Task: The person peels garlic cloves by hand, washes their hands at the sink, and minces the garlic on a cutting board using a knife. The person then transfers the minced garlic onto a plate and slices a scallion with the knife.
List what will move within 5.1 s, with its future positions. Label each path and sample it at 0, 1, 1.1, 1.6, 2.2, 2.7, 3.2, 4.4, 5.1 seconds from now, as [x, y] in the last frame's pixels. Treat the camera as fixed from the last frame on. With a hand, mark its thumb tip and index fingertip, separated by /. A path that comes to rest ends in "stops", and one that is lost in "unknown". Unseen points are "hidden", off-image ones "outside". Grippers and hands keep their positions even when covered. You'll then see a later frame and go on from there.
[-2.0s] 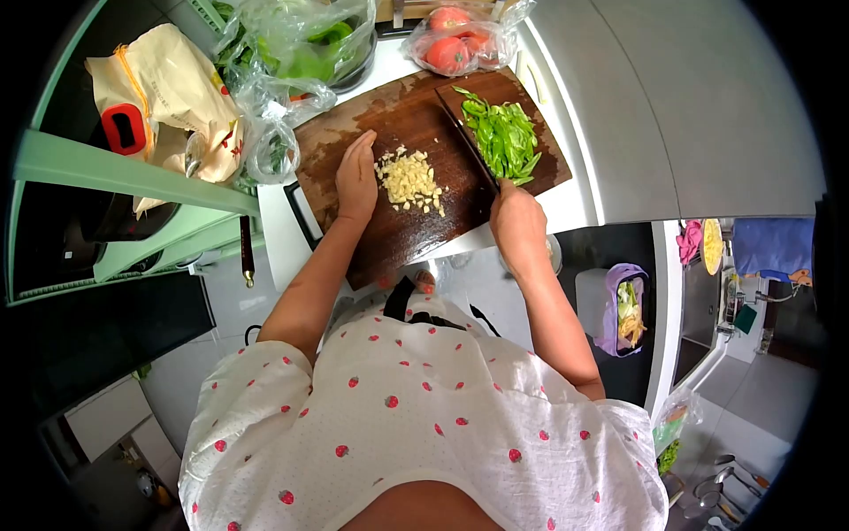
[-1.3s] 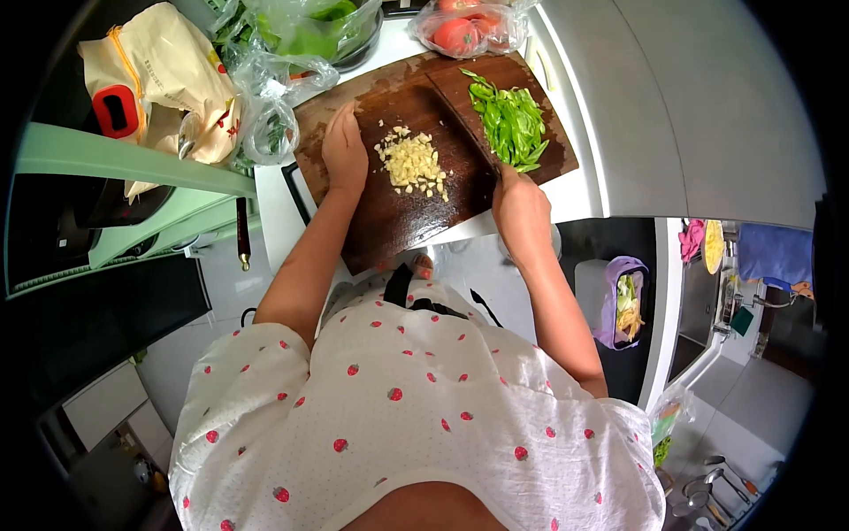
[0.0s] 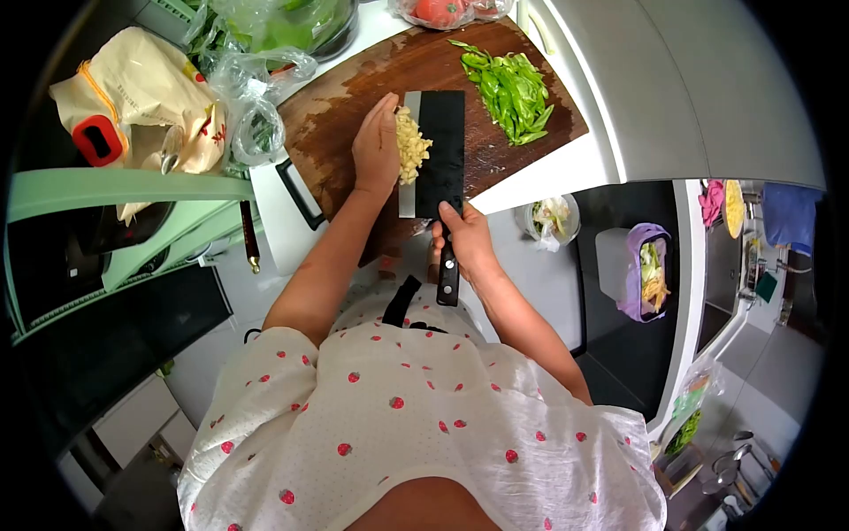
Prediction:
black cleaver: [436, 173] [587, 334] [606, 371] [611, 460] [602, 502] [600, 501] [602, 508] [600, 501] [599, 498]
pile of minced garlic: [410, 143] [596, 302] [618, 344] [623, 447] [602, 499] [599, 501] [608, 478] stops
left hand: [386, 111]/[393, 99] [629, 294]/[632, 281] [647, 341]/[650, 331] [642, 454]/[640, 450] [611, 505]/[601, 506] [593, 505]/[595, 505] [600, 495]/[598, 493] [603, 498]/[602, 505] [607, 493]/[609, 494]
right hand: [445, 202]/[442, 217] [564, 348]/[552, 358] [583, 382]/[573, 389] [602, 461]/[597, 461] [604, 495]/[603, 494] [602, 494]/[603, 493] [602, 502]/[603, 500] [593, 493]/[602, 498] [592, 492]/[600, 495]

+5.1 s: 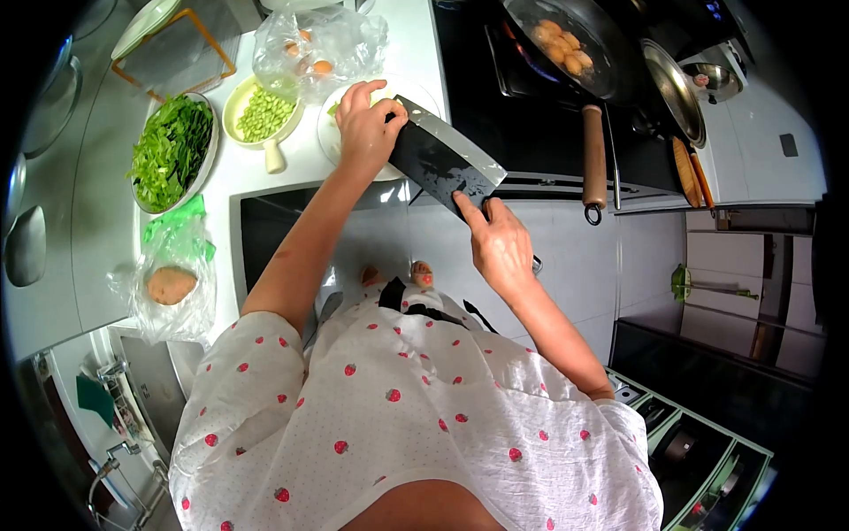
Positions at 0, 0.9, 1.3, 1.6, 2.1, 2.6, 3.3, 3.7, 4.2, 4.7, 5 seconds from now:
black cleaver: [454, 162] [450, 128] [423, 135] [428, 142] [460, 161] [448, 157] [217, 358] [203, 476] [193, 467] [176, 455] [177, 451]
left hand: [403, 118]/[399, 112] [303, 162]/[299, 168] [304, 206]/[296, 217] [365, 181]/[355, 185] [426, 143]/[427, 119] [371, 123]/[365, 129] [268, 384]/[289, 381] [232, 463]/[229, 446] [192, 460]/[193, 448] [167, 443]/[167, 437] [163, 435]/[162, 428]
right hand: [483, 228]/[463, 196] [473, 208]/[468, 167] [459, 205]/[442, 170] [471, 217]/[449, 181] [490, 227]/[472, 194] [487, 235]/[476, 199] [258, 354]/[251, 355] [218, 474]/[217, 469] [166, 469]/[161, 472] [162, 477]/[158, 478] [158, 470]/[156, 472]

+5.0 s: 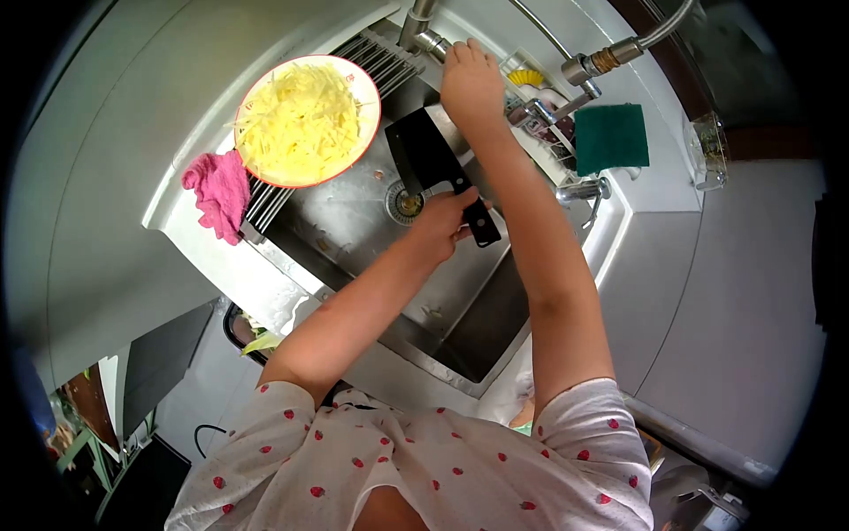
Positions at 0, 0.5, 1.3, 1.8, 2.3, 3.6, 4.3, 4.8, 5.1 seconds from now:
black cleaver: [430, 159] [429, 155] [437, 160] [432, 159] [428, 165] [439, 185] [437, 213] [410, 264] [419, 335]
left hand: [473, 188]/[477, 196] [479, 153]/[479, 163] [473, 168]/[477, 174] [459, 147]/[475, 156] [460, 168]/[470, 172] [454, 193]/[458, 208] [448, 253]/[455, 255] [436, 311]/[420, 328] [411, 379]/[404, 369]
right hand: [449, 67]/[450, 53] [492, 118]/[481, 122] [481, 159]/[490, 164] [491, 179]/[484, 161] [485, 123]/[474, 126] [450, 98]/[465, 86] [436, 79]/[443, 70] [425, 346]/[407, 350] [406, 410]/[423, 393]

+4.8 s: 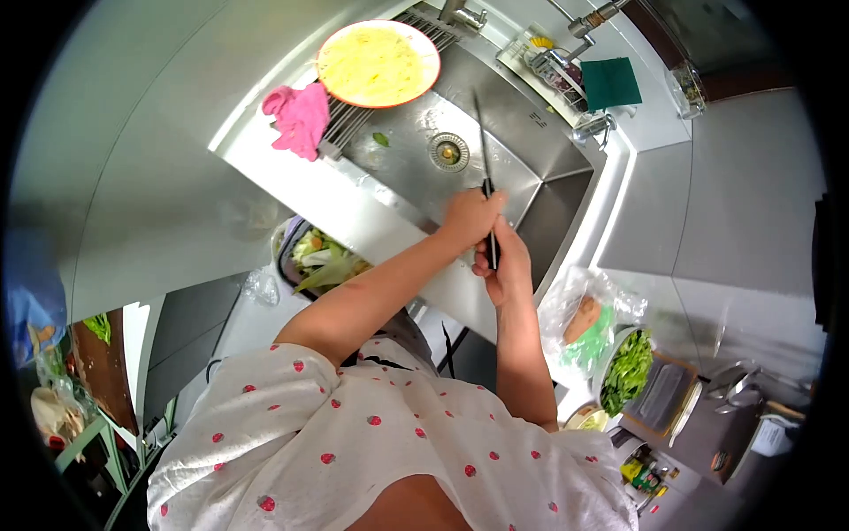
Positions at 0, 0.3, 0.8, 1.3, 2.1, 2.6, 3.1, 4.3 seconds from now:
black cleaver: [483, 153] [495, 210] [341, 303] [120, 395] [82, 353] [83, 349] [80, 344] [71, 357]
white scallion stalk: hidden hidden hidden [81, 234] [81, 234] [81, 234] [76, 225] [98, 378]
left hand: [506, 191]/[488, 219] [489, 259]/[475, 263] [357, 341]/[363, 351] [143, 403]/[154, 408] [98, 388]/[99, 381] [66, 324]/[68, 317] [82, 238]/[79, 242] [98, 389]/[92, 382]
right hand: [503, 217]/[484, 228] [485, 294]/[501, 270] [412, 389]/[412, 355] [182, 430]/[158, 409] [115, 382]/[106, 360] [129, 380]/[114, 366] [124, 377]/[119, 370] [89, 382]/[87, 365]

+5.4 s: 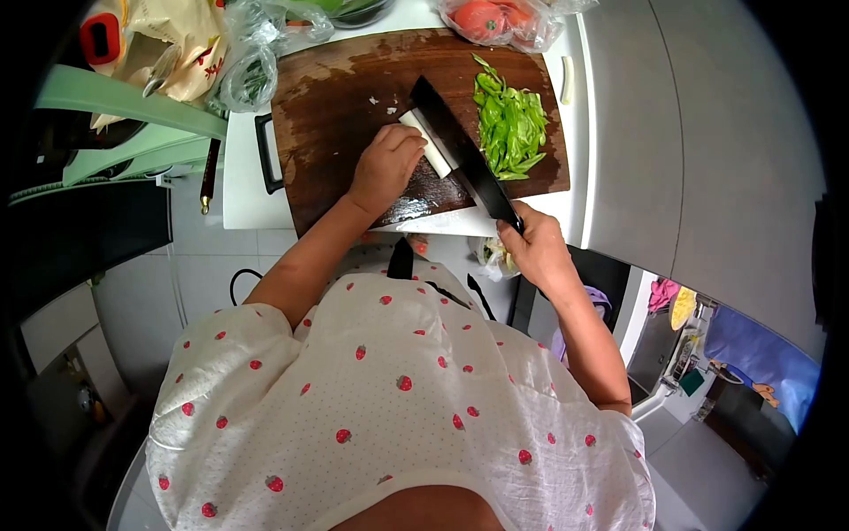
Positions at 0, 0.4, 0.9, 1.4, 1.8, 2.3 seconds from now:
black cleaver: [458, 149] [449, 149] [423, 124] [460, 128] [445, 158] [431, 135]
right hand: [501, 226]/[504, 212] [498, 224]/[501, 209] [465, 192]/[471, 182] [491, 202]/[495, 192] [492, 232]/[496, 220] [469, 206]/[475, 202]

